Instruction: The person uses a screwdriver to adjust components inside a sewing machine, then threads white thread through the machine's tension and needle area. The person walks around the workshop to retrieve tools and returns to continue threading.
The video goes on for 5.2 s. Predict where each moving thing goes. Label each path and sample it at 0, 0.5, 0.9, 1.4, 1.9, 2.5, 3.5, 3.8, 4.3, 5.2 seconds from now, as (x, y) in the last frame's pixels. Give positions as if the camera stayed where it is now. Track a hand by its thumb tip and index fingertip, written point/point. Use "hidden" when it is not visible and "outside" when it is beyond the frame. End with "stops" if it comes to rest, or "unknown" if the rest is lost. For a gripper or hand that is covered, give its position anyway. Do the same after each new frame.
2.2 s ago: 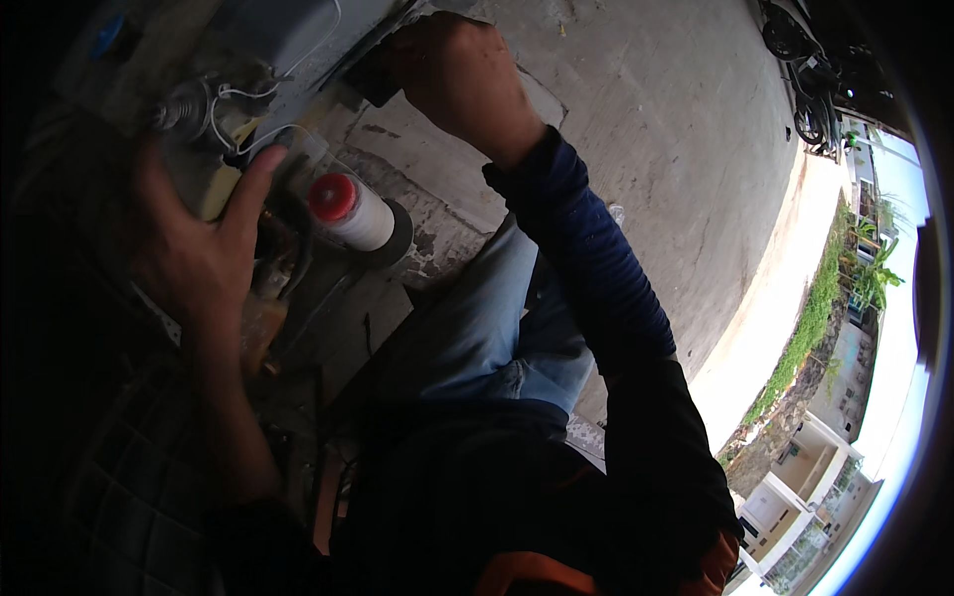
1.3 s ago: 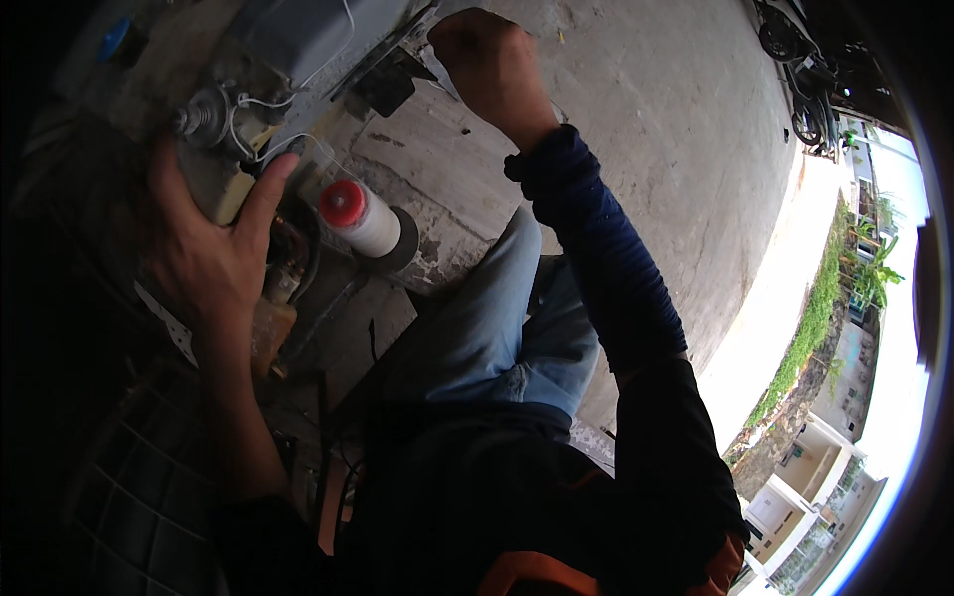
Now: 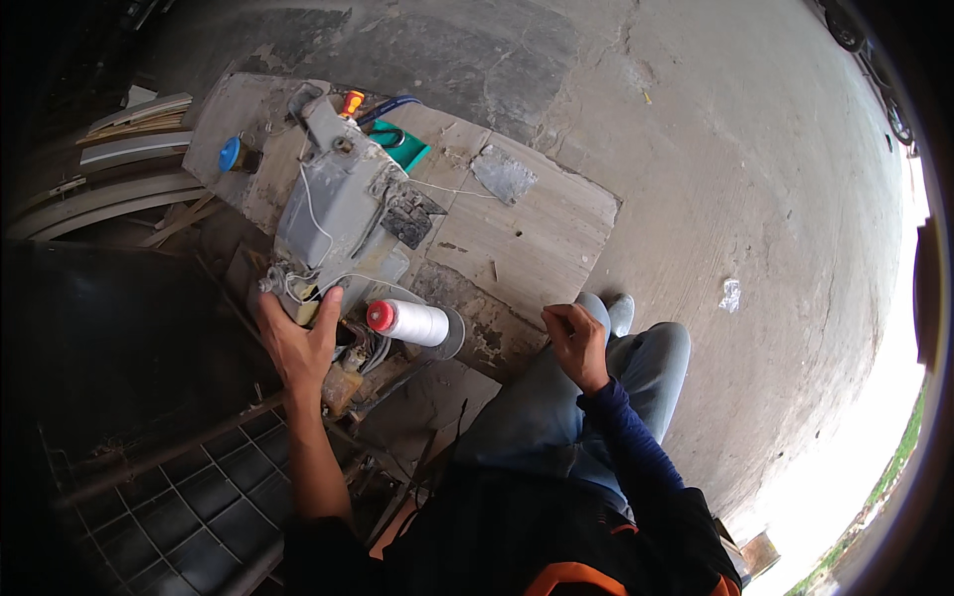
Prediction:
left hand: (334, 293)/(282, 278) (353, 281)/(290, 248) (333, 257)/(280, 217) (324, 261)/(277, 222) (322, 262)/(277, 222) (322, 267)/(273, 229) (324, 277)/(262, 243) (325, 294)/(255, 260) (309, 232)/(253, 182) (328, 206)/(299, 171)
right hand: (548, 318)/(551, 314) (525, 279)/(534, 249) (414, 333)/(420, 282) (429, 324)/(442, 275) (482, 289)/(491, 265) (526, 309)/(532, 287) (582, 319)/(584, 304) (620, 324)/(628, 309) (650, 340)/(664, 325) (501, 282)/(509, 276)

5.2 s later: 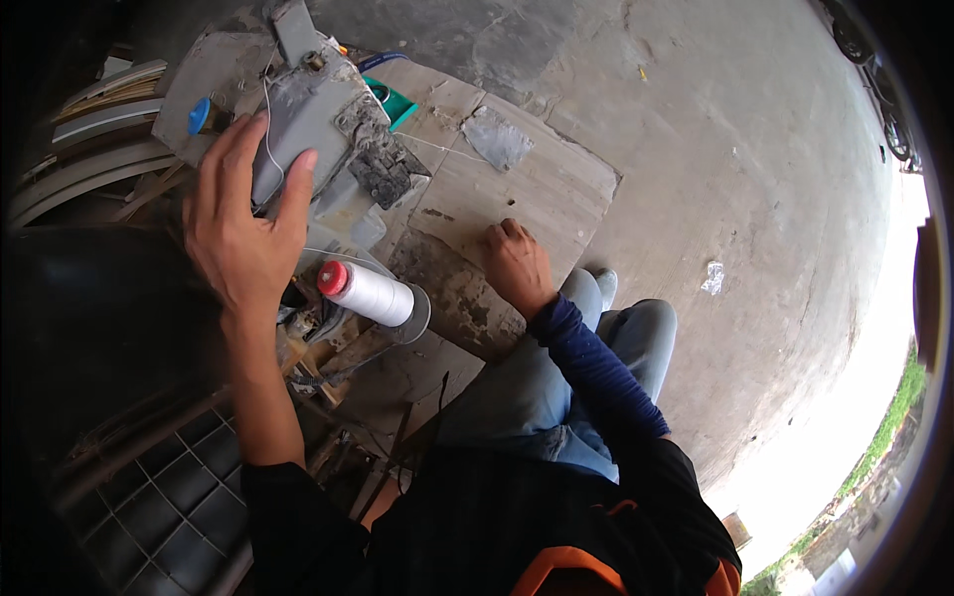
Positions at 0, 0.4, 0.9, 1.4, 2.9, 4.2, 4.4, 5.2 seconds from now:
white sewing thread: (440, 148) (442, 147) (425, 155) (416, 146) (412, 156) (419, 150) (423, 164) hidden
right hand: (485, 246)/(493, 240) (480, 159)/(477, 153) (424, 142)/(425, 137) (427, 141)/(424, 136) (426, 150)/(430, 145) (426, 141)/(422, 139) (430, 147)/(425, 144) (424, 138)/(431, 139)

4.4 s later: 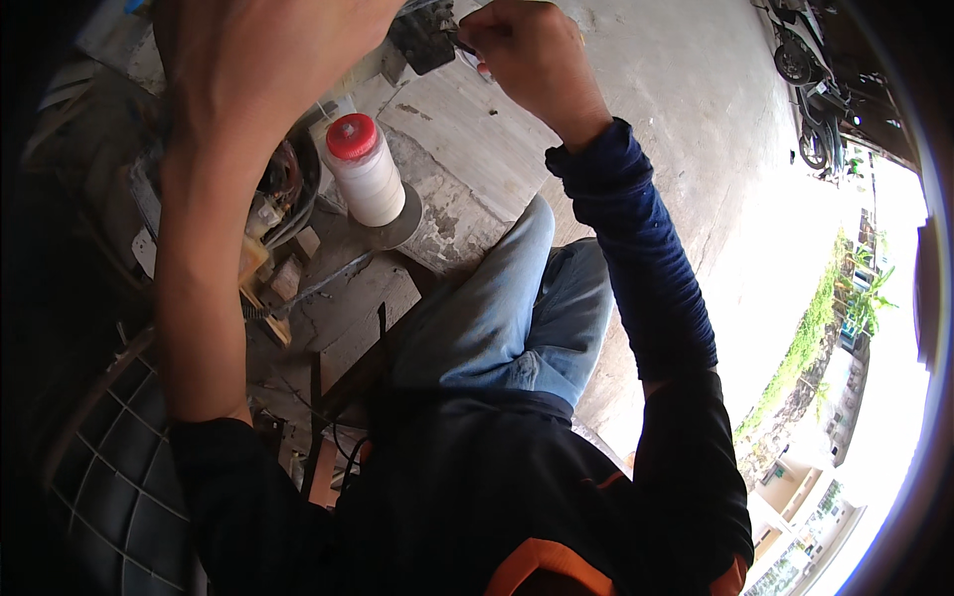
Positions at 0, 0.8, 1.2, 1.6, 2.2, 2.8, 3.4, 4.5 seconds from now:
white sewing thread: (459, 45) hidden hidden (454, 46) (461, 46) (480, 21) hidden hidden
right hand: (479, 29)/(467, 27) (465, 21)/(466, 25) (504, 15)/(509, 14) (465, 22)/(464, 23) (468, 33)/(468, 35) (509, 30)/(509, 31) (468, 26)/(468, 33) (427, 39)/(432, 38)

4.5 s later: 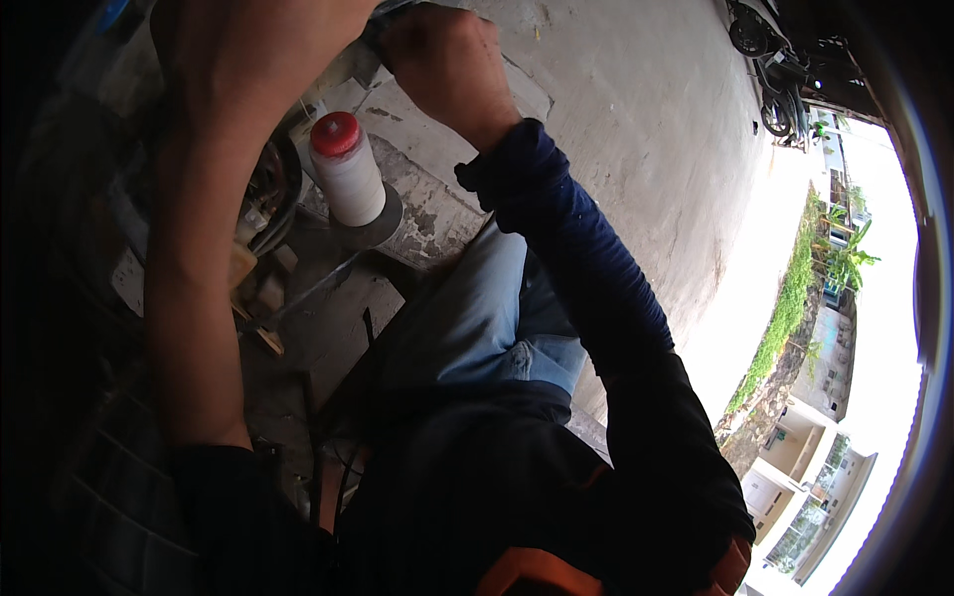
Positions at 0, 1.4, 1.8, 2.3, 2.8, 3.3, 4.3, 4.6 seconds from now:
white sewing thread: hidden (430, 39) (412, 39) (458, 18) (411, 35) (440, 23) (398, 58) (398, 58)
small thin metal needle: hidden hidden hidden hidden hidden hidden (426, 114) (431, 147)
left hand: outside outside outside outside outside outside (257, 7)/outside (236, 27)/outside
right hand: (401, 42)/(405, 41) (452, 23)/(442, 21) (438, 35)/(430, 32) (476, 21)/(479, 26) (432, 38)/(424, 36) (453, 23)/(453, 27) (438, 121)/(425, 116) (446, 153)/(432, 147)

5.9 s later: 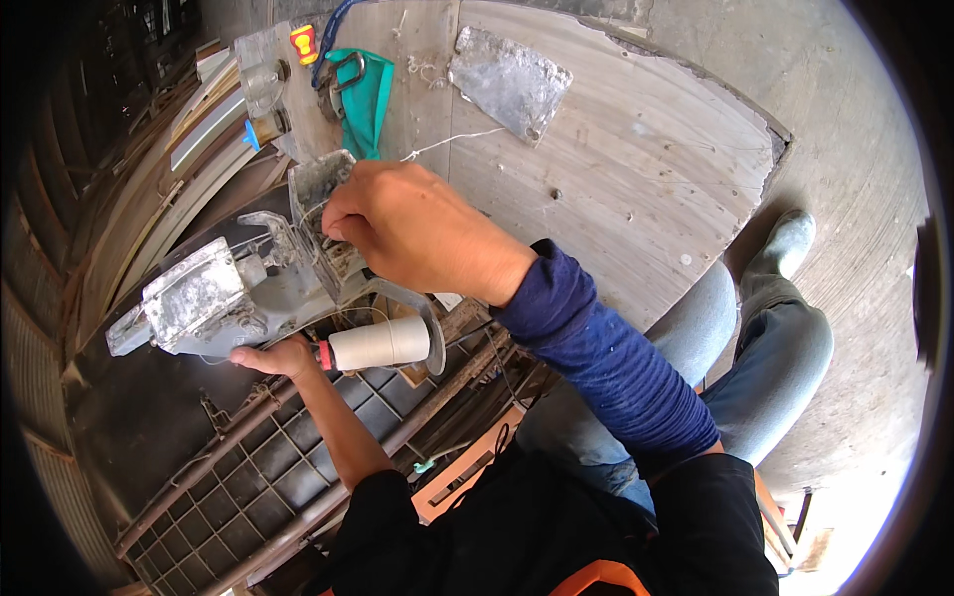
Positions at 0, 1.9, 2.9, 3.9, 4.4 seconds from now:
white sewing thread: (447, 140) (381, 169) (387, 181) stops
left hand: (228, 358)/(212, 319) (264, 311)/(246, 289) (279, 303)/(232, 290) (255, 312)/(200, 299) (277, 322)/(198, 285)
right hand: (352, 228)/(346, 227) (405, 222)/(403, 206) (537, 247)/(543, 238) (539, 250)/(546, 230) (619, 308)/(618, 298)

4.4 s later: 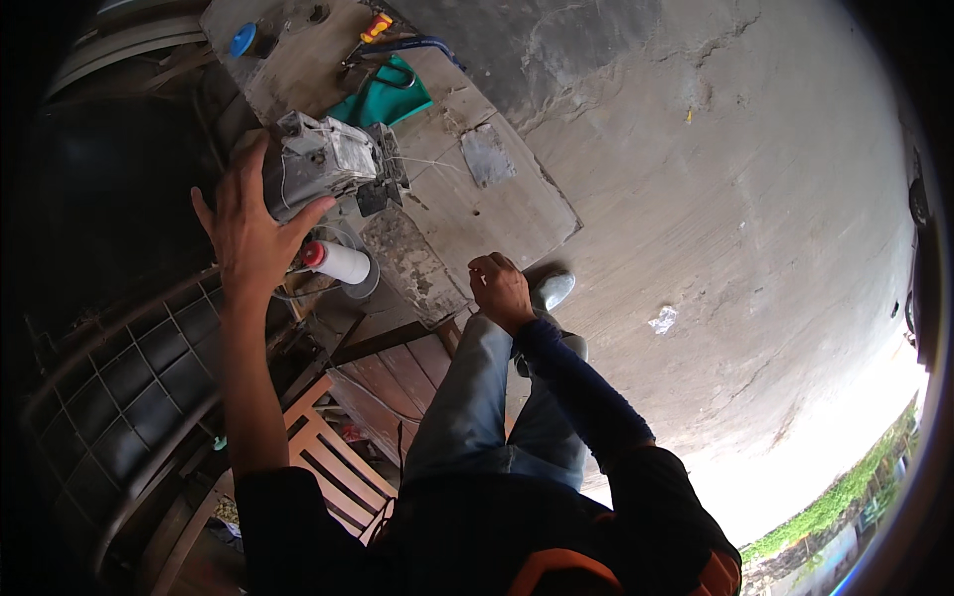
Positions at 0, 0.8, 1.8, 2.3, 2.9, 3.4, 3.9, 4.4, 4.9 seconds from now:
left hand: (329, 199)/(270, 128) (620, 348)/(617, 319) unknown
right hand: (480, 271)/(479, 267) (647, 300)/(626, 290) unknown

